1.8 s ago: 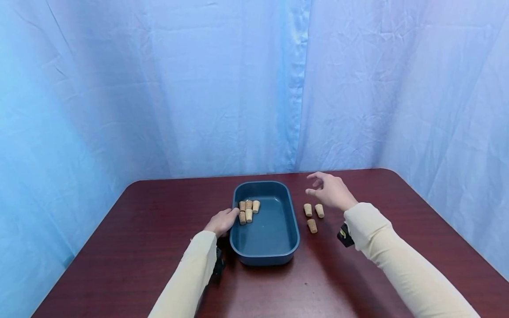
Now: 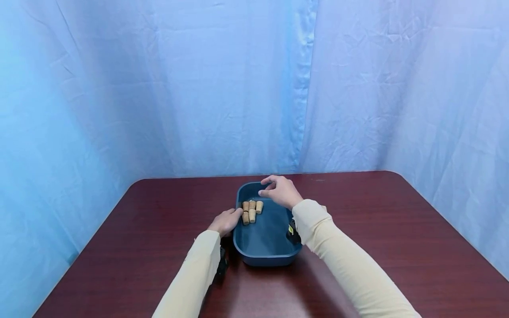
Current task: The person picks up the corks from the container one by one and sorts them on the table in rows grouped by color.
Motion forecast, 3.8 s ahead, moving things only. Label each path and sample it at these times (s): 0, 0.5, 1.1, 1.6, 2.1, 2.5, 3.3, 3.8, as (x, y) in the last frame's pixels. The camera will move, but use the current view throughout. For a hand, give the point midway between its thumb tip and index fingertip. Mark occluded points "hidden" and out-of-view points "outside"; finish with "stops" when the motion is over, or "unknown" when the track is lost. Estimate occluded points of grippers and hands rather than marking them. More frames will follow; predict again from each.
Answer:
light tan cork: (252, 216) (252, 216) (252, 216) (252, 217) (252, 219) (253, 215) (257, 204) (261, 194)
right hand: (264, 188) (258, 203) (256, 212) (256, 216) (255, 220) (256, 216) (260, 203) (265, 195)

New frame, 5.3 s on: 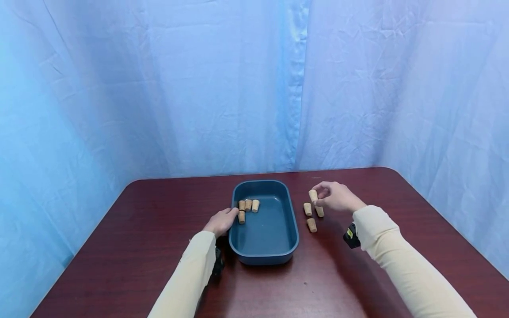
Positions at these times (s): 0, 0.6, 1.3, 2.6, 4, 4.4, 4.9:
light tan cork: (313, 196) (330, 205) stops
right hand: (317, 197) (334, 206) (337, 209) (316, 190) (273, 181) (263, 185) (256, 192)

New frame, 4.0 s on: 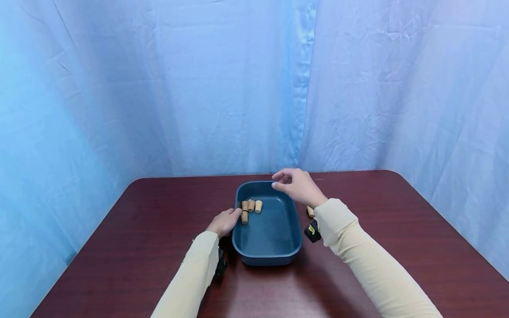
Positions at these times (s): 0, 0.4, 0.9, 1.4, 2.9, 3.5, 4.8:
brown cork: (245, 217) (245, 217) (245, 217) (245, 217) (245, 220) (249, 216) (256, 196)
right hand: (277, 182) (267, 186) (260, 192) (256, 200) (248, 219) (251, 216) (259, 196)

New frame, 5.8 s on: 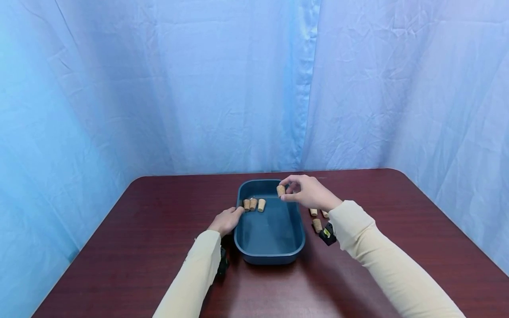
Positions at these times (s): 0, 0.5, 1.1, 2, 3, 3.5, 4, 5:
brown cork: (281, 191) (296, 193) (315, 200) (331, 221) (331, 226) stops
right hand: (285, 192) (300, 194) (317, 201) (334, 224) (334, 228) (335, 225) (328, 205) (303, 187)

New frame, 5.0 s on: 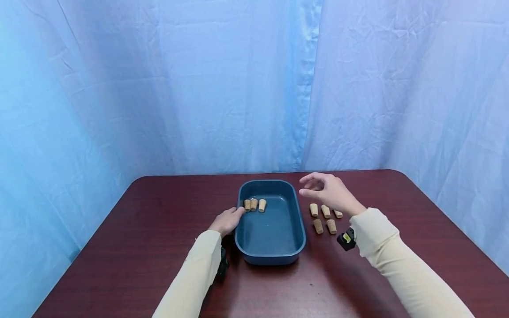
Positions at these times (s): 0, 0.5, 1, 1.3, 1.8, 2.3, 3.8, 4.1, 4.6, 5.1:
light tan cork: (262, 205) (262, 205) (262, 205) (262, 205) (262, 205) (262, 205) (262, 202) (263, 195) (266, 187) (279, 185)
right hand: (303, 188) (289, 185) (275, 182) (269, 184) (265, 193) (264, 199) (264, 201) (265, 196) (268, 189) (281, 186)

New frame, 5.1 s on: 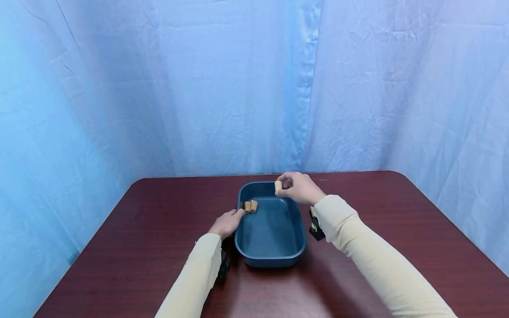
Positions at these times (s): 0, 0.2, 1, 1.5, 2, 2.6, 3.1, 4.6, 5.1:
light tan cork: (278, 186) (285, 186) (318, 191) (341, 199) (352, 207) (352, 211) stops
right hand: (281, 187) (287, 187) (320, 191) (343, 199) (354, 207) (355, 211) (355, 212) (344, 191) (328, 185)

